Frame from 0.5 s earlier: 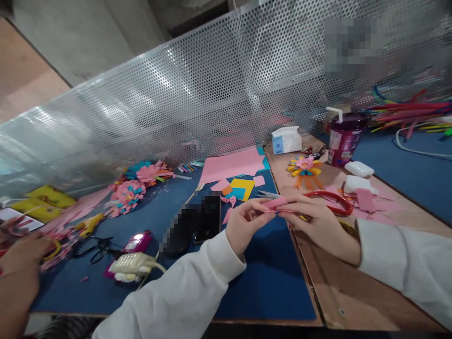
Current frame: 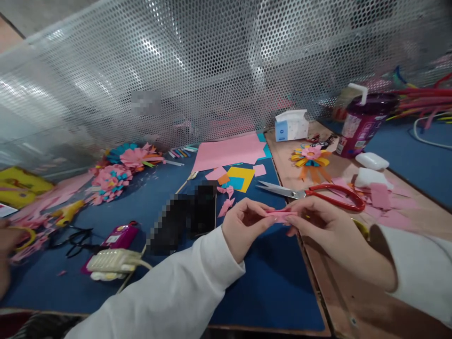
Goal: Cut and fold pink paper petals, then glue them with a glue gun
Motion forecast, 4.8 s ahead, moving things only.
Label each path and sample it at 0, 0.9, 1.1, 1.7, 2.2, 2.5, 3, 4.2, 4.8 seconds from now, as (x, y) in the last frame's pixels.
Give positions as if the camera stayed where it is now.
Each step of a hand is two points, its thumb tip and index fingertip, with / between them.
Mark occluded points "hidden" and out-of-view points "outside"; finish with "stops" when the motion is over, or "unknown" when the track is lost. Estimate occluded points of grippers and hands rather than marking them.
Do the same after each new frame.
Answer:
small pink paper piece: (281, 216) (279, 218) (279, 218) (279, 219) (278, 219) (278, 218) (278, 218) (283, 222) (287, 224)
left hand: (279, 219)/(264, 217) (279, 220)/(274, 210) (279, 220)/(277, 210) (279, 219)/(277, 211) (279, 221)/(275, 210) (279, 221)/(276, 211) (279, 222)/(273, 212) (282, 225)/(279, 219) (285, 228)/(282, 220)
right hand: (287, 215)/(288, 217) (285, 214)/(284, 214) (284, 214)/(283, 215) (284, 213)/(283, 216) (283, 215)/(282, 215) (283, 216)/(283, 215) (284, 217)/(282, 214) (281, 226)/(279, 220) (278, 233)/(286, 242)

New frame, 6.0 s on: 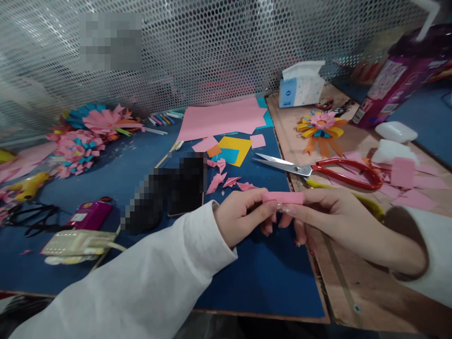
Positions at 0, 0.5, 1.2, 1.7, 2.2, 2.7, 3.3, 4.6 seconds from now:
small pink paper piece: (283, 198) (279, 202) (279, 206) (278, 204) (279, 207) (279, 208) (278, 207) (281, 231)
left hand: (288, 205)/(278, 220) (288, 207)/(277, 224) (291, 227)/(289, 217) (294, 229)/(288, 217) (300, 231)/(287, 221) (301, 232)/(288, 221) (288, 227)/(282, 222) (290, 254)/(290, 252)
right hand: (283, 207)/(279, 223) (289, 210)/(292, 205) (287, 215)/(297, 211) (287, 217)/(295, 214) (288, 219)/(295, 218) (289, 218)/(296, 218) (279, 231)/(291, 229) (291, 260)/(301, 254)

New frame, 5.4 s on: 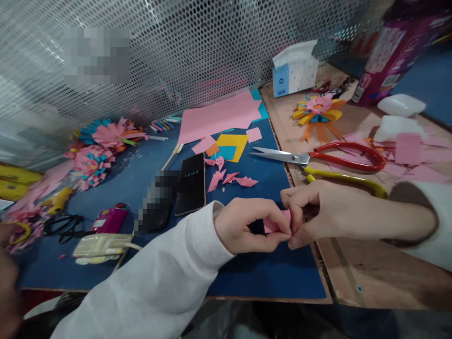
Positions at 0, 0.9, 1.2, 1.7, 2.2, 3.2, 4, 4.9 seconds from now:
small pink paper piece: (278, 220) (279, 220) (279, 221) (279, 222) (278, 218) (280, 220) (274, 197) (274, 205)
left hand: (287, 240)/(287, 239) (286, 240)/(290, 242) (287, 241)/(291, 245) (287, 241)/(289, 243) (287, 236)/(287, 235) (288, 239)/(289, 239) (293, 242)/(284, 212) (295, 231)/(282, 222)
right hand: (287, 248)/(299, 240) (287, 249)/(301, 241) (290, 250)/(301, 240) (288, 247)/(300, 239) (287, 246)/(297, 239) (286, 248)/(302, 240) (282, 216)/(289, 209) (283, 218)/(289, 216)

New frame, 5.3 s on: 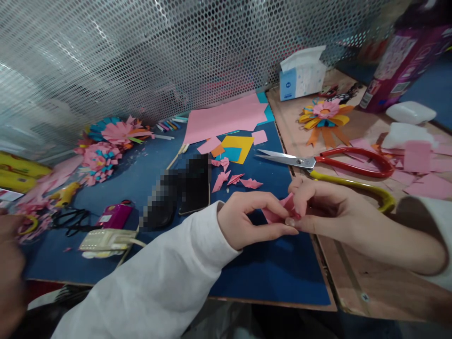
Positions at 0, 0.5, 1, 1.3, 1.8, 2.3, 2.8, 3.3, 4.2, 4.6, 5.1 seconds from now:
small pink paper piece: (280, 207) (296, 209) (294, 210) (295, 212) (293, 209) (278, 193) (293, 186) (289, 196) (276, 193) (280, 186) (282, 190)
left hand: (299, 237)/(288, 225) (301, 222)/(303, 231) (308, 221)/(310, 242) (303, 214)/(309, 242) (298, 212)/(300, 234) (285, 201)/(278, 178) (289, 199)/(284, 185) (286, 197)/(281, 183) (279, 190)/(270, 193) (289, 208)/(274, 175) (283, 200)/(276, 185)
right hand: (289, 221)/(297, 220) (297, 211)/(302, 222) (297, 211)/(302, 228) (298, 212)/(303, 227) (295, 209)/(305, 222) (290, 190)/(280, 177) (290, 194)/(282, 173) (290, 195)/(280, 178) (290, 202)/(279, 202) (288, 191)/(286, 192) (289, 190)/(282, 184)

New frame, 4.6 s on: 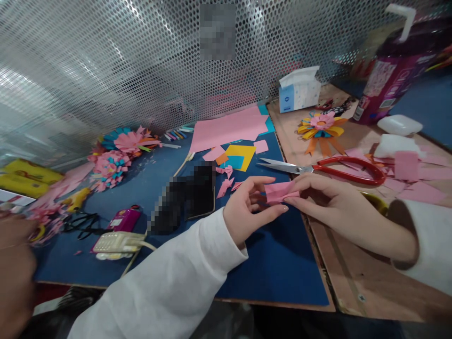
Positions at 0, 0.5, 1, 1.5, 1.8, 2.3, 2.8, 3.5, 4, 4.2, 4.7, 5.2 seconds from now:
small pink paper piece: (280, 192) (282, 195) (283, 199) (283, 199) (283, 199) (283, 199) (284, 199) (283, 198) (283, 198) (283, 198) (285, 200) (292, 205)
left hand: (289, 211)/(275, 182) (283, 204)/(277, 191) (285, 203)/(280, 194) (284, 202)/(281, 194) (283, 200)/(280, 194) (281, 199)/(280, 194) (281, 200)/(280, 192) (281, 199)/(280, 192) (281, 200)/(280, 194) (280, 199)/(279, 191) (278, 200)/(277, 197) (284, 205)/(282, 202)
right hand: (287, 196)/(286, 197) (288, 195)/(282, 190) (287, 195)/(289, 199) (286, 195)/(289, 200) (287, 195)/(289, 199) (286, 195)/(288, 199) (286, 195)/(285, 195) (285, 195)/(282, 193) (284, 196)/(279, 192) (284, 194)/(280, 193) (284, 200)/(282, 196) (282, 211)/(290, 224)

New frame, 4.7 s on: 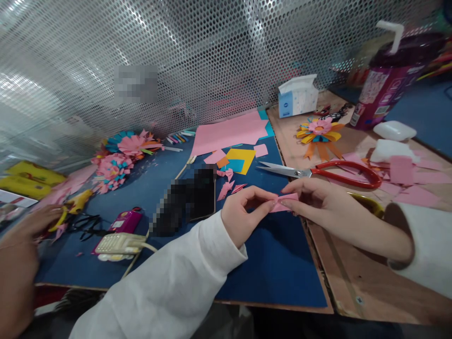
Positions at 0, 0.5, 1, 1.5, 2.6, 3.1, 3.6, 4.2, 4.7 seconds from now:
small pink paper piece: (284, 202) (291, 208) (289, 208) (289, 208) (300, 213) (292, 200) (283, 205) (286, 202) (280, 196)
left hand: (278, 202)/(277, 199) (283, 208)/(282, 204) (280, 205)/(281, 203) (280, 206)/(280, 201) (288, 215)/(285, 213) (283, 208)/(279, 204) (279, 197)/(276, 200) (285, 211)/(281, 204) (274, 198)/(269, 194)
right hand: (283, 202)/(281, 199) (281, 213)/(289, 226) (280, 216)/(288, 228) (278, 219)/(284, 227) (278, 227)/(294, 233) (279, 217)/(290, 229) (279, 221)/(297, 231) (277, 216)/(283, 223) (282, 205)/(286, 216)

